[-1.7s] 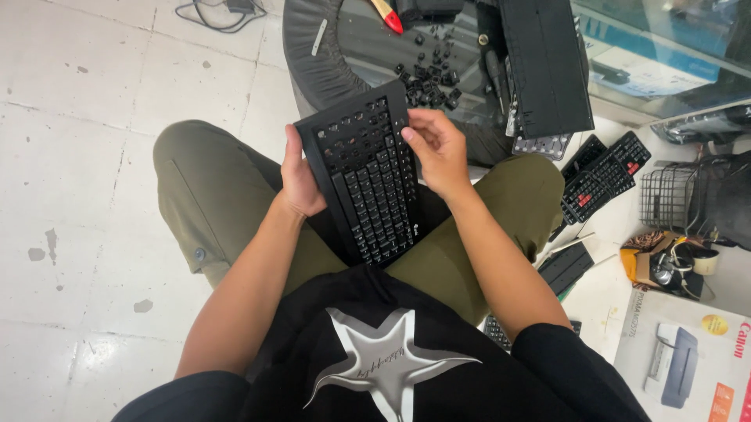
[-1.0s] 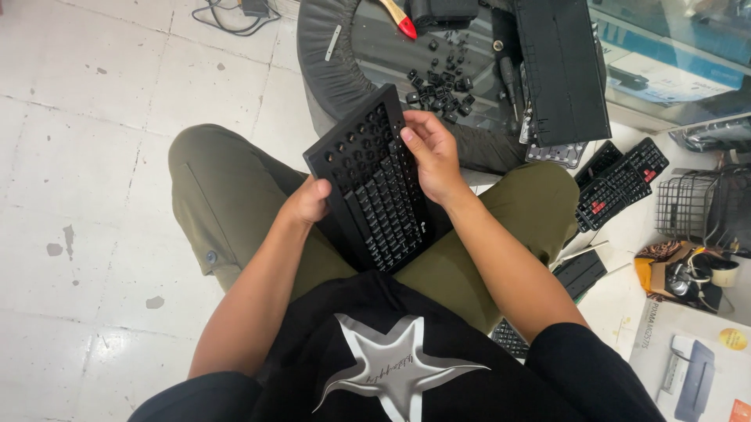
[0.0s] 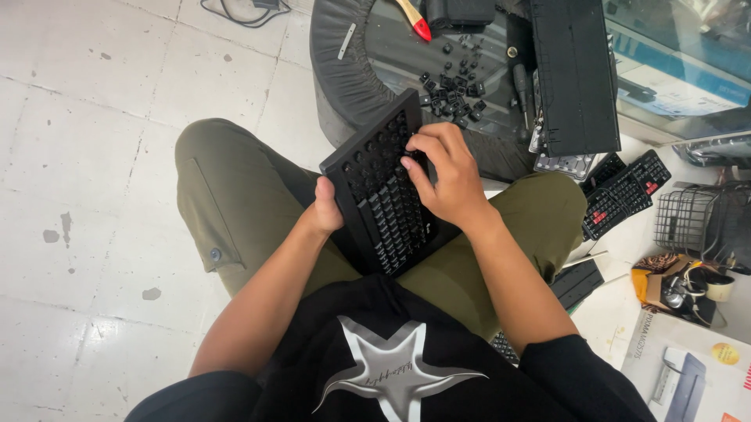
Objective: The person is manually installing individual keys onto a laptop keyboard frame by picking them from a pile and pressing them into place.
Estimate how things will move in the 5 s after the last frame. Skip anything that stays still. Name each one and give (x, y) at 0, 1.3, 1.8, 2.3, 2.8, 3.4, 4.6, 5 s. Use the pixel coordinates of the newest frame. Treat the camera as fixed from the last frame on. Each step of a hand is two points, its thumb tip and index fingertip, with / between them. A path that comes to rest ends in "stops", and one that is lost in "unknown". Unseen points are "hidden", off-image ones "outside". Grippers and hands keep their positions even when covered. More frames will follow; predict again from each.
left hand: (321, 172)/(393, 158) (301, 134)/(372, 135) (331, 164)/(389, 159) (340, 172)/(395, 165) (324, 140)/(372, 139) (357, 144)/(387, 143) (341, 161)/(388, 165) (346, 160)/(391, 164)
right hand: (406, 155)/(408, 146) (444, 128)/(443, 125) (413, 172)/(414, 156) (412, 164)/(412, 165) (462, 118)/(466, 119) (418, 175)/(421, 164) (404, 182)/(408, 171) (410, 174)/(411, 175)

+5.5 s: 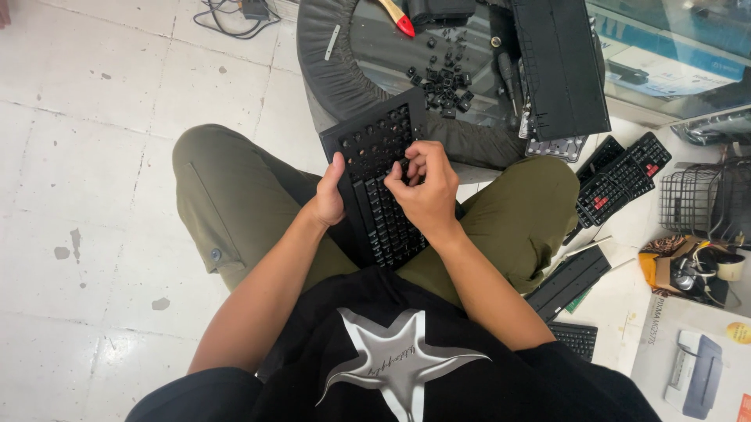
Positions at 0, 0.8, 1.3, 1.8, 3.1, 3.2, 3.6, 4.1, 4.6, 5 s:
left hand: (337, 149)/(380, 149) (337, 127)/(367, 126) (337, 124)/(376, 129) (345, 121)/(362, 127) (349, 106)/(353, 130) (342, 116)/(344, 136) (340, 116)/(379, 130) (342, 121)/(387, 140) (342, 120)/(385, 140) (359, 108)/(348, 134)
right hand: (399, 161)/(408, 157) (467, 88)/(468, 87) (388, 174)/(395, 163) (388, 169)/(395, 158) (448, 108)/(454, 101) (448, 98)/(453, 93) (428, 118)/(425, 115) (380, 176)/(378, 159) (374, 169)/(369, 161) (405, 139)/(408, 132)

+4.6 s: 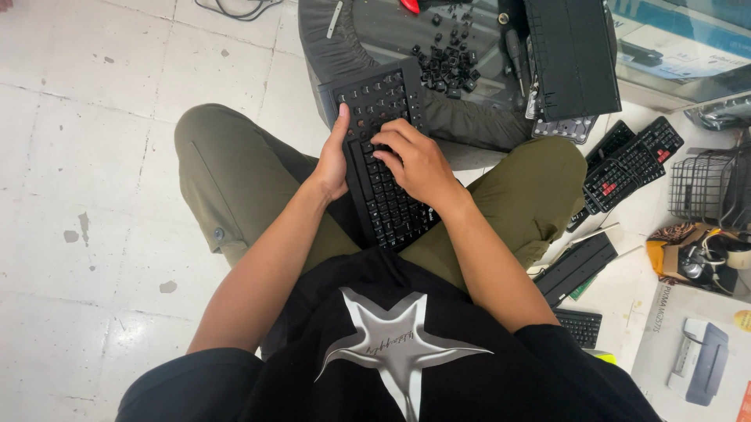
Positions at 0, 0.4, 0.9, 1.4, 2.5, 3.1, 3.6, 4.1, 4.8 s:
left hand: (344, 98)/(388, 119) (361, 85)/(350, 114) (357, 94)/(362, 114) (346, 108)/(341, 132) (353, 102)/(342, 133) (354, 111)/(348, 140) (365, 96)/(345, 123) (370, 100)/(347, 127) (378, 114)/(390, 132)
right hand: (377, 149)/(372, 141) (408, 119)/(411, 111) (406, 109)/(401, 114) (364, 149)/(366, 140) (423, 101)/(422, 95) (366, 160)/(370, 151) (438, 77)/(445, 76) (403, 139)/(401, 131) (384, 157)/(394, 147)

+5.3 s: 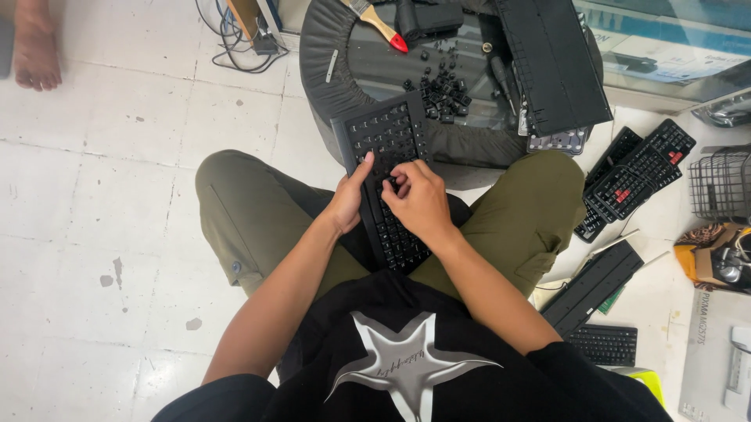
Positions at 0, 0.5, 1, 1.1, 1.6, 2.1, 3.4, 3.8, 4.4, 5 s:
left hand: (373, 150)/(383, 166) (371, 145)/(379, 158) (369, 150)/(357, 167) (372, 143)/(359, 162) (376, 141)/(368, 155) (373, 147)/(380, 156) (373, 148)/(397, 160) (368, 154)/(395, 162) (349, 158)/(392, 165) (345, 150)/(391, 153)
right hand: (386, 183)/(394, 175) (405, 167)/(415, 161) (443, 111)/(447, 104) (431, 135)/(431, 131) (399, 185)/(404, 169) (393, 184)/(399, 167) (421, 165)/(422, 167) (405, 178)/(415, 164) (406, 176)/(416, 170) (474, 162)/(457, 159)

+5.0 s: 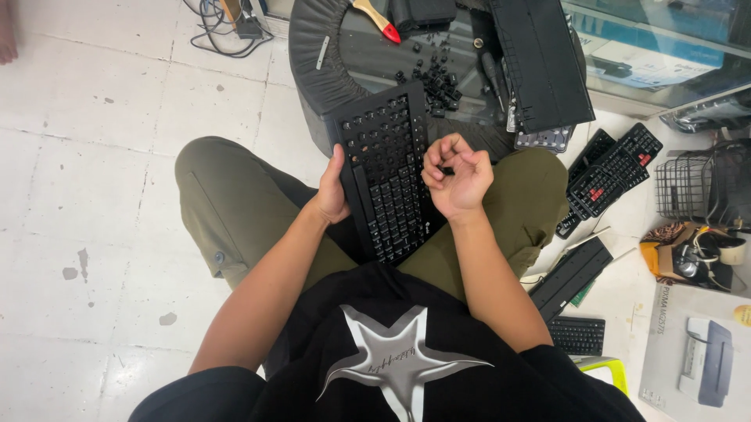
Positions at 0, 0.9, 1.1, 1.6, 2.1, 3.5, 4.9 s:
black keyboard with missing keys: (383, 172) (368, 172) (367, 172) (376, 171) (369, 169) (376, 174) (377, 174)
left hand: (335, 136)/(382, 142) (328, 174)/(374, 170) (325, 169)/(371, 169) (357, 179)/(380, 158) (336, 159)/(362, 146) (344, 166)/(385, 168) (350, 157)/(384, 162)
right hand: (465, 153)/(448, 150) (396, 164)/(397, 156) (393, 162)/(395, 158) (403, 163)/(404, 159) (430, 148)/(430, 141) (395, 174)/(403, 175) (397, 184)/(403, 190)

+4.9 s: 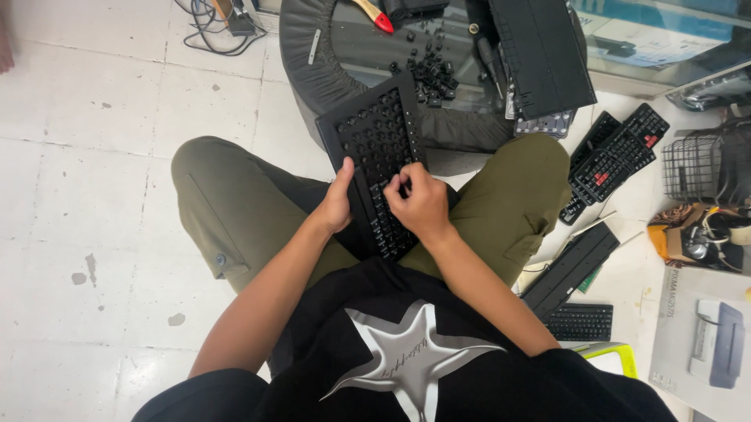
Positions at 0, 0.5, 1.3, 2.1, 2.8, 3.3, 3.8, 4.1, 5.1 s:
left hand: (350, 153)/(385, 157) (341, 133)/(373, 138) (349, 120)/(337, 143) (343, 128)/(325, 151) (354, 129)/(362, 145) (357, 132)/(361, 146) (365, 143)/(360, 156) (379, 150)/(371, 158) (370, 154)/(363, 161)
right hand: (398, 178)/(404, 185) (445, 143)/(443, 162) (433, 209)/(436, 208) (425, 41)/(416, 54) (387, 154)/(386, 145) (375, 175)/(379, 158) (379, 173)/(382, 165) (378, 174)/(384, 169) (376, 182)/(376, 176)

